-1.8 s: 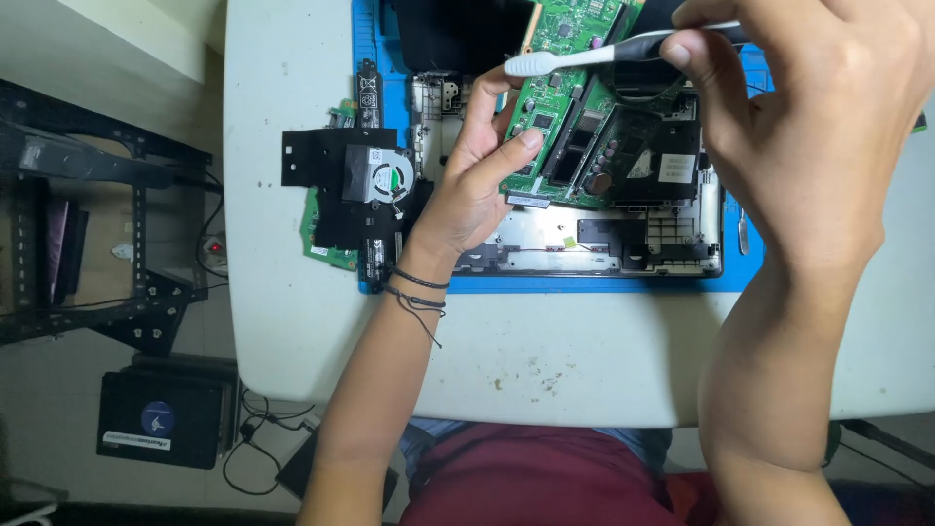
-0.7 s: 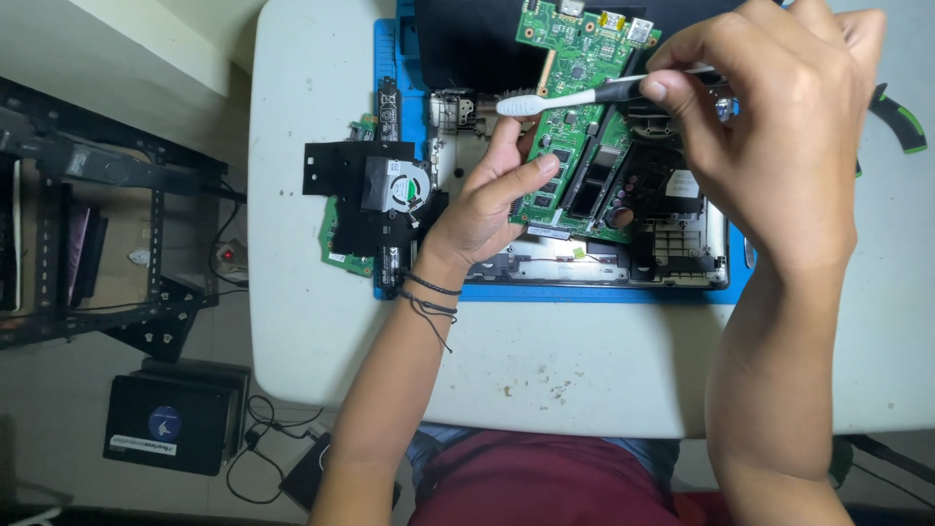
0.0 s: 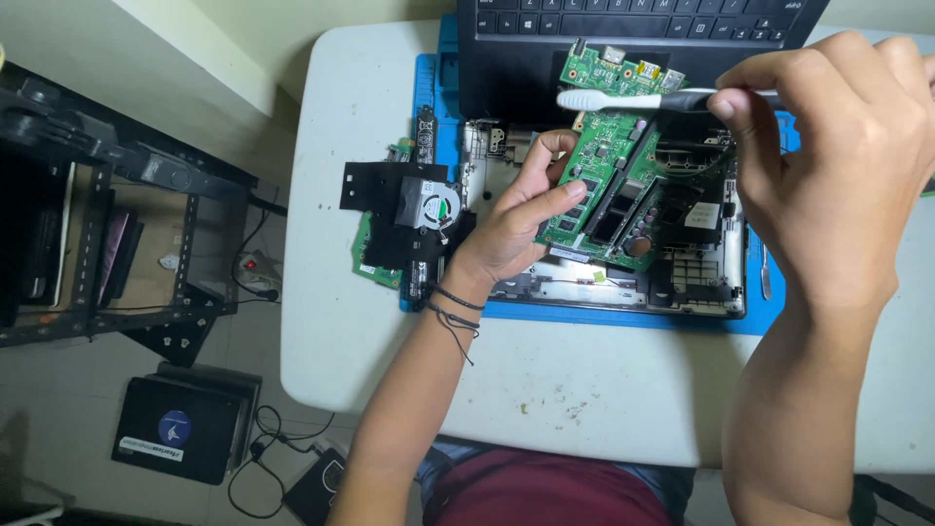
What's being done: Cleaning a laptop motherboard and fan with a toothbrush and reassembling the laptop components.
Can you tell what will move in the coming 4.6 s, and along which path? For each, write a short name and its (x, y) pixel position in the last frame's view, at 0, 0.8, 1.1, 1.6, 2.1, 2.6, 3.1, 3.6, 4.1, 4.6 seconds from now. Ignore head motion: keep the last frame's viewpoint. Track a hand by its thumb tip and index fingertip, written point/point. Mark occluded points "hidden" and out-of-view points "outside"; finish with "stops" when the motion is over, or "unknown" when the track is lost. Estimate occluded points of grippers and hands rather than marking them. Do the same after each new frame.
green laptop motherboard: (621, 164) (622, 163) (623, 163) (610, 161) (611, 168) (618, 169) (620, 169) (617, 180) (612, 186) (598, 182)
white and gray toothbrush: (675, 101) (682, 103) (687, 99) (674, 93) (660, 84) (678, 76) (714, 61) (684, 86) (675, 81) (643, 137)
right hand: (724, 65)/(733, 92) (747, 59)/(749, 100) (752, 58)/(757, 95) (726, 51)/(739, 93) (709, 40)/(709, 75) (742, 40)/(740, 73) (770, 35)/(767, 70) (729, 58)/(737, 94) (724, 64)/(720, 94) (656, 142)/(659, 123)

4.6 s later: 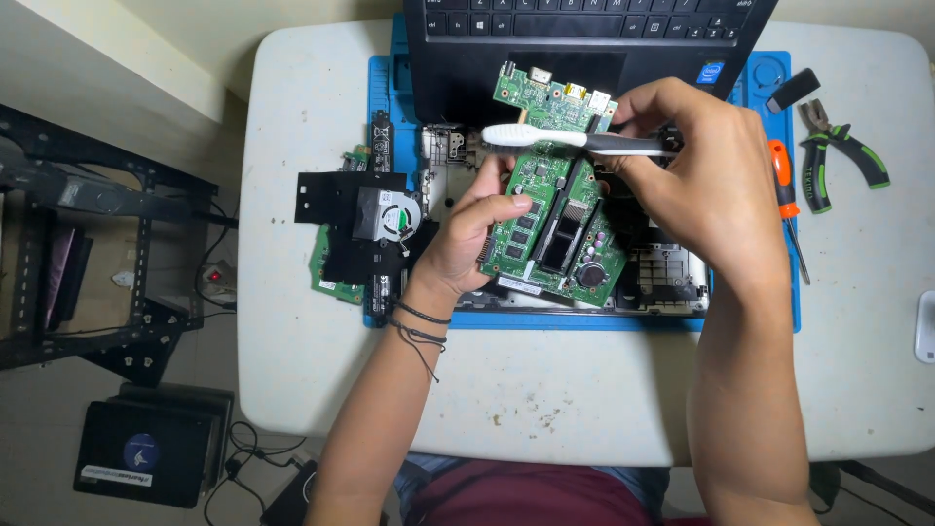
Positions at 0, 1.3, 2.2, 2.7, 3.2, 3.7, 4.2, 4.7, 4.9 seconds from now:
white and gray toothbrush: (600, 143) (635, 90) (640, 96) (630, 96) (639, 102) (611, 95) (661, 94) (669, 94) (655, 96)
left hand: (524, 202)/(533, 161) (530, 181)/(530, 137) (535, 187)/(535, 147) (526, 182)/(525, 145) (538, 189)/(537, 153) (545, 188)/(547, 132) (530, 185)/(528, 151) (520, 182)/(521, 140) (528, 185)/(526, 151)
right hand: (614, 148)/(617, 128) (690, 74)/(680, 109) (697, 82)/(683, 111) (686, 84)/(674, 114) (694, 94)/(683, 117) (669, 75)/(654, 107) (711, 75)/(712, 109) (723, 80)/(721, 112) (706, 79)/(705, 108)

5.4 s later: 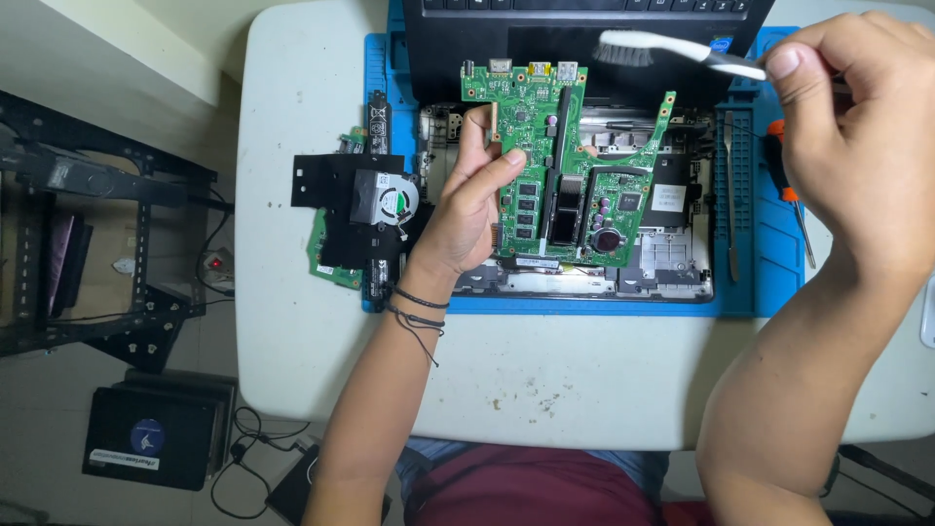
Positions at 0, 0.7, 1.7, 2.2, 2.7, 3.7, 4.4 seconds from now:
green laptop motherboard: (557, 167) (586, 156) (512, 171) (515, 183) (549, 203) (540, 190) (540, 186)
white and gray toothbrush: (722, 61) (664, 94) (475, 279) (495, 219) (570, 142) (581, 104) (689, 119)
left hand: (517, 158)/(516, 113) (530, 161)/(541, 123) (456, 118)/(535, 102) (467, 132)/(525, 106) (444, 115)/(537, 103) (426, 115)/(501, 114) (423, 115)/(494, 113)
right hand: (783, 48)/(777, 78) (655, 116)/(686, 117) (507, 220)/(494, 212) (505, 252)/(496, 194) (611, 144)/(602, 135) (603, 128)/(611, 111) (714, 137)/(714, 152)

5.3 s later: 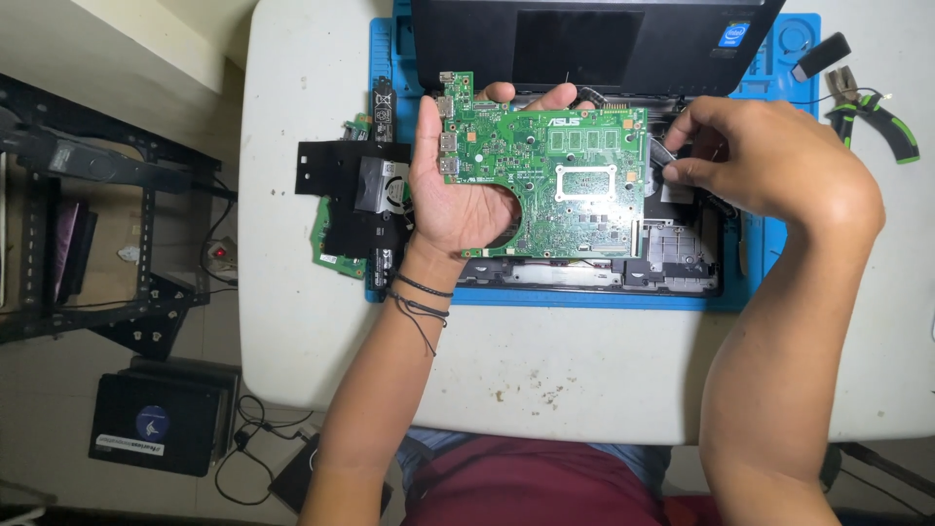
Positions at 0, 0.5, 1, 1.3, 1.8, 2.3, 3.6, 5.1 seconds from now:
green laptop motherboard: (549, 175) (552, 176) (605, 163) (575, 167) (563, 178) (527, 167) (509, 174) (504, 178)
white and gray toothbrush: (657, 149) (659, 159) (704, 179) (678, 165) (660, 162) hidden (664, 152) (669, 159)
left hand: (430, 98)/(509, 96) (433, 97)/(517, 92) (518, 138)/(485, 56) (531, 180)/(565, 158) (585, 212)/(572, 220) (589, 211)/(568, 226) (597, 218)/(572, 235) (604, 222)/(574, 239)
right hand: (676, 171)/(677, 158) (633, 115)/(619, 107) (677, 104)/(662, 104) (642, 110)/(630, 110) (621, 108)/(600, 117) (595, 100)/(573, 111) (569, 113)/(561, 114) (559, 128)/(557, 122)

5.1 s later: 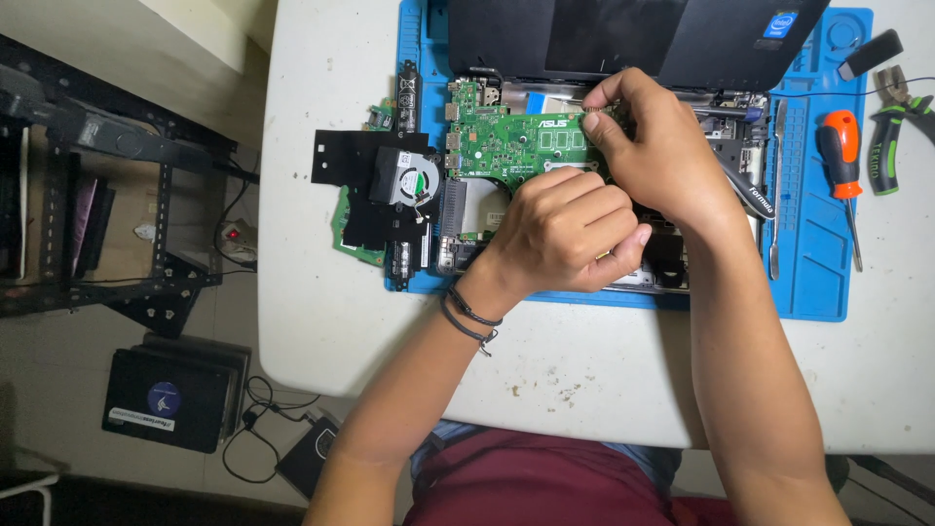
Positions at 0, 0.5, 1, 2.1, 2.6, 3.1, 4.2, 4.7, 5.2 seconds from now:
white and gray toothbrush: (709, 156) (703, 145) (709, 135) (717, 142) (715, 141) (714, 140) (715, 141) stops
white ribbon cable with blue tip: (557, 105) (557, 105) (557, 105) (540, 102) (538, 102) (537, 102) (533, 103) stops
left hand: (642, 218)/(609, 235) (630, 199)/(595, 224) (615, 184)/(595, 138) (599, 169)/(591, 145) (575, 157)/(578, 144) (559, 149)/(575, 145) (555, 167)/(571, 154) (564, 166)/(575, 140) (567, 165)/(575, 140)
right hand: (594, 119)/(591, 113) (585, 137)/(577, 132) (631, 136)/(605, 124) (617, 150)/(593, 113) (616, 157)/(601, 117) (620, 150)/(603, 122) (598, 118)/(589, 90) (603, 119)/(589, 87) (592, 119)/(578, 105)

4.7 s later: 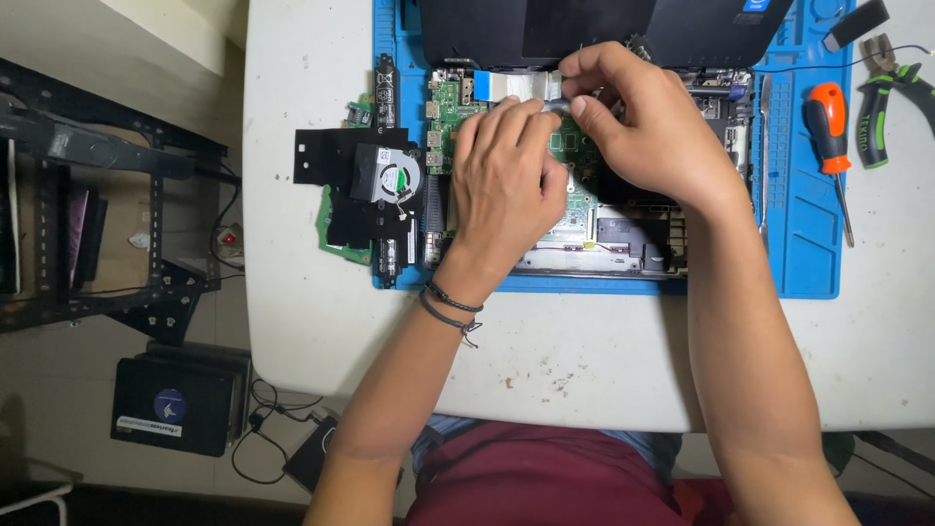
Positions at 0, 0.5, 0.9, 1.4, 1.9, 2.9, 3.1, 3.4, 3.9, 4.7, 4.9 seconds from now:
left hand: (544, 154)/(554, 126) (547, 153)/(554, 127) (548, 156)/(553, 126) (536, 153)/(556, 120) (543, 148)/(556, 119) (539, 146)/(561, 130) (538, 146)/(560, 129) (530, 135)/(551, 110) (586, 180)/(612, 170) (455, 117)/(515, 107) (457, 121)/(518, 107)
right hand: (581, 103)/(565, 71) (571, 104)/(556, 90) (573, 105)/(558, 82) (586, 149)/(569, 95) (598, 173)/(581, 111) (594, 172)/(582, 119) (594, 171)/(583, 121) (593, 172)/(584, 121) (605, 146)/(573, 110) (572, 169)/(572, 112) (550, 171)/(557, 114)

